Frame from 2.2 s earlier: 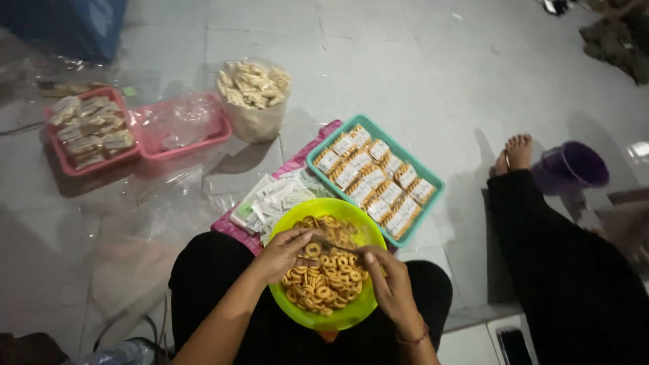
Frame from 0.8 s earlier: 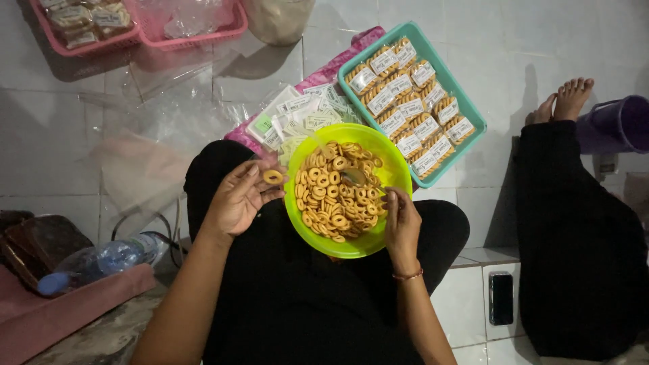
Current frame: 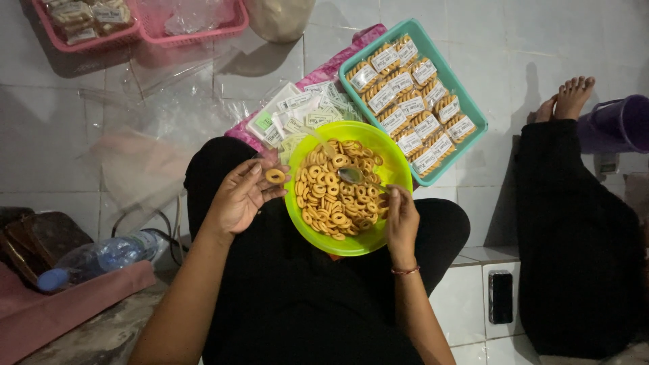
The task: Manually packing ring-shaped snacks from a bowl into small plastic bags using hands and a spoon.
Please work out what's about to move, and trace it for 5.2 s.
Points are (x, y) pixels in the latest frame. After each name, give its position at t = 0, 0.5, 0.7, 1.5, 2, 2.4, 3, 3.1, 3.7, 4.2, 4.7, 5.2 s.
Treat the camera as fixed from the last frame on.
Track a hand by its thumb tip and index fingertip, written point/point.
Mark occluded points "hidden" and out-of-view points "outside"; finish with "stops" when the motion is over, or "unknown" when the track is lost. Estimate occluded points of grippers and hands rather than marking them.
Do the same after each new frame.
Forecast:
metal spoon: (363, 180) (358, 191) (354, 193) (381, 180) (451, 200) hidden hidden hidden hidden hidden (389, 237) (388, 228)
small clear plastic bag of ring snacks: (282, 170) (288, 169) (293, 168) (318, 185) (344, 194) (365, 205) (369, 214) (364, 217) (363, 211) (365, 215) (365, 207) (317, 157)
ring-shaped snack: hidden (327, 185) (323, 184) (346, 166) (340, 186) hidden hidden hidden hidden hidden hidden hidden
left hand: (256, 168)/(268, 163) (263, 166)/(273, 161) (271, 165)/(282, 161) (298, 182)/(306, 177) (327, 204)/(333, 189) (355, 220)/(363, 202) (360, 224)/(369, 220) (359, 219)/(369, 213) (353, 211)/(363, 204) (349, 222)/(354, 214) (352, 212)/(357, 198) (320, 156)/(318, 151)
right hand: (396, 192)/(387, 187) (393, 193)/(382, 192) (393, 193)/(382, 193) (428, 192)/(415, 187) (519, 253)/(497, 234) (374, 211)/(372, 205) (370, 219)/(372, 216) (364, 223)/(373, 202) (366, 218)/(363, 214) (366, 222)/(369, 215) (383, 206)/(381, 207) (430, 206)/(410, 200)

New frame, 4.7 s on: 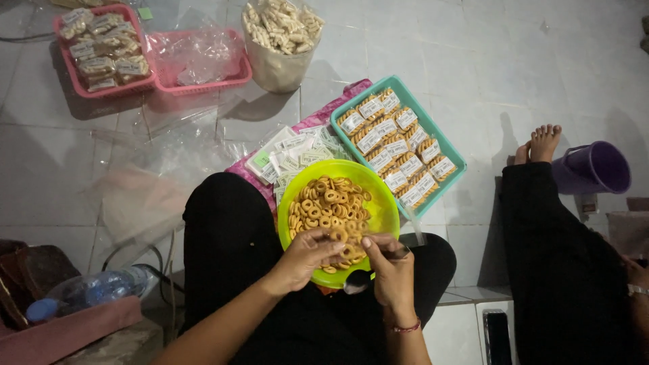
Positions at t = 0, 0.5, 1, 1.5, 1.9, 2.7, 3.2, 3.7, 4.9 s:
metal spoon: (373, 272) (372, 263) (363, 246) (338, 282) (371, 247) (355, 251) (366, 252) (375, 251) (372, 257)
small clear plastic bag of ring snacks: (351, 243) (306, 197) (280, 183) (285, 190) (282, 200) (278, 200) (277, 200) (289, 201) (287, 212)
left hand: (338, 248)/(343, 235) (308, 197)/(306, 192) (273, 185)/(277, 176) (279, 189)/(283, 181) (277, 195)/(278, 193) (275, 204)/(274, 202) (273, 200)/(273, 195) (283, 200)/(283, 195) (284, 210)/(285, 209)
right hand: (367, 242)/(366, 243) (410, 242)/(392, 237) (390, 266)/(379, 255) (371, 314)/(363, 296) (398, 275)/(392, 258) (381, 281)/(374, 267) (391, 285)/(387, 269) (396, 284)/(394, 268) (403, 261)/(396, 262)

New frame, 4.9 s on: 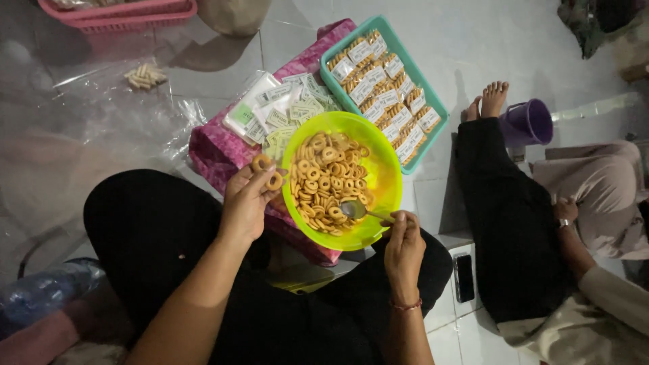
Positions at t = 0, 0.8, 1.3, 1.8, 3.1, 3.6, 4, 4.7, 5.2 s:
metal spoon: (368, 213) (404, 208) (390, 195) (354, 197) (362, 196) (363, 199) (362, 195) (352, 192) (341, 193)
small clear plastic bag of ring snacks: (275, 170) (300, 181) (308, 187) (309, 187) (312, 187) (311, 185) (310, 185) (285, 171) (284, 170)
ring-shaped snack: hidden (372, 193) (355, 181) (318, 189) hidden hidden hidden hidden hidden
left hand: (273, 168)/(271, 167) (297, 182)/(294, 177) (305, 190)/(304, 185) (301, 191)/(309, 181) (302, 191)/(311, 181) (301, 191)/(309, 180) (301, 192)/(307, 181) (277, 174)/(279, 169) (276, 172)/(279, 167)
right hand: (404, 214)/(391, 216) (457, 214)/(441, 214) (444, 204)/(425, 202) (395, 227)/(389, 217) (407, 234)/(397, 223) (411, 235)/(401, 225) (411, 237)/(400, 225) (383, 206)/(375, 202) (374, 202)/(363, 200)

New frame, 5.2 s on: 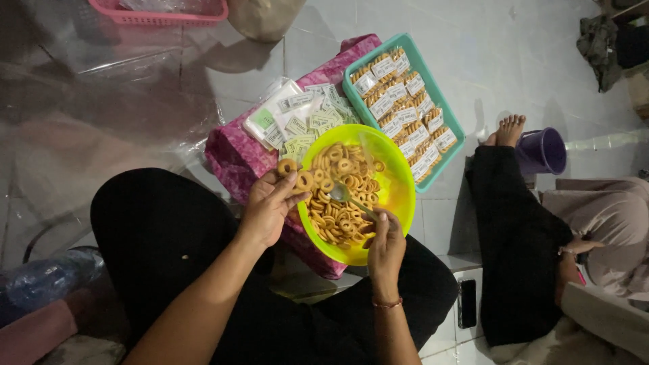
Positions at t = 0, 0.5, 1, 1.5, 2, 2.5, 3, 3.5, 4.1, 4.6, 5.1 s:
metal spoon: (354, 202) (378, 205) (418, 205) (385, 208) (372, 223) (374, 230) (386, 217) hidden hidden hidden (371, 269)
small clear plastic bag of ring snacks: (301, 174) (302, 175) (323, 186) (333, 205) (343, 213) (341, 223) (343, 217) (341, 211) (347, 222) (345, 227) (352, 233)
ring-shaped snack: hidden (351, 179) (385, 178) (345, 200) (343, 211) hidden hidden hidden hidden hidden hidden
left hand: (294, 176)/(296, 171) (298, 177)/(296, 172) (317, 197)/(318, 186) (330, 219)/(333, 207) (332, 228)/(337, 213) (333, 230)/(341, 215) (336, 231)/(340, 217) (341, 229)/(340, 213) (344, 239)/(346, 232) (339, 243)/(347, 234) (342, 240)/(340, 243)
right hand: (386, 214)/(374, 211) (415, 220)/(405, 215) (461, 227)/(450, 220) (434, 242)/(429, 231) (422, 240)/(411, 232) (406, 254)/(395, 246) (445, 265)/(436, 255) (413, 224)/(412, 208) (353, 223)/(350, 227) (354, 226)/(351, 226) (359, 223)/(360, 228)

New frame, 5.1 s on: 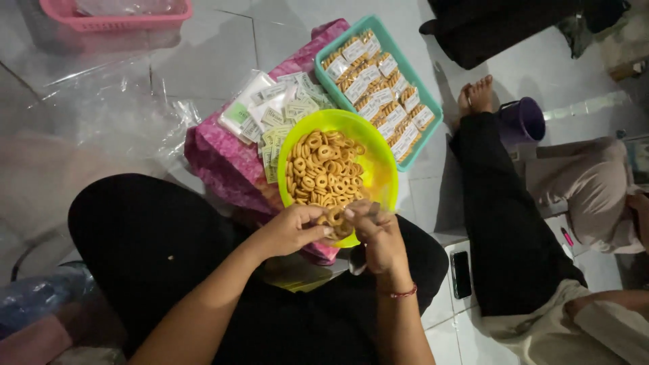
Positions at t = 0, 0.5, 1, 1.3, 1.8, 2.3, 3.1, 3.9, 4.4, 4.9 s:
metal spoon: (359, 257) (355, 257) (359, 247) (372, 198) (355, 182) (354, 192) (355, 194) (356, 189) (345, 190) (345, 182)
small clear plastic bag of ring snacks: (338, 222) (336, 221) (318, 188) (297, 172) (299, 175) (301, 176) (300, 175) (297, 175) (290, 173) (285, 170)
ring-shaped snack: hidden hidden hidden hidden hidden hidden hidden hidden (316, 177) (314, 163)
left hand: (328, 230)/(327, 233) (328, 221)/(336, 221) (322, 199)/(314, 187) (293, 180)/(287, 172) (297, 181)/(292, 172) (294, 180)/(290, 170) (294, 183)/(288, 174) (292, 181)/(286, 174) (287, 179)/(279, 174) (283, 173)/(278, 167)
right hand: (343, 211)/(345, 216) (339, 211)/(345, 222) (377, 202)/(368, 196) (404, 197)/(397, 190) (380, 198)/(371, 187) (382, 200)/(373, 194) (392, 200)/(383, 194) (391, 198)/(383, 190) (384, 195)/(376, 188) (379, 192)/(370, 185)

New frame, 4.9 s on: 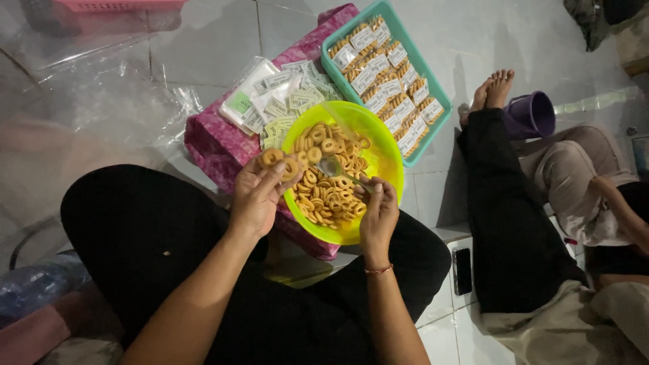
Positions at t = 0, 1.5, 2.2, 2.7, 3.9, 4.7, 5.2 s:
metal spoon: (347, 175) (396, 192) (390, 185) (378, 182) (374, 187) (364, 188) (427, 187)
small clear plastic bag of ring snacks: (285, 162) (319, 181) (315, 176) (295, 163) (297, 165) (300, 165) (306, 168)
ring-shaped snack: (314, 155) (354, 176) hidden hidden hidden hidden hidden
ring-shaped snack: hidden hidden hidden hidden hidden (337, 178) (397, 161)
left hand: (282, 166)/(277, 159) (316, 189)/(314, 179) (311, 188)/(311, 177) (290, 167)/(282, 164) (292, 167)/(285, 164) (296, 168)/(290, 162) (303, 171)/(298, 166)
right hand: (381, 186)/(373, 178) (450, 203)/(443, 189) (461, 222)/(457, 208) (408, 192)/(404, 182) (409, 195)/(404, 186) (399, 187)/(391, 183) (479, 203)/(474, 192)

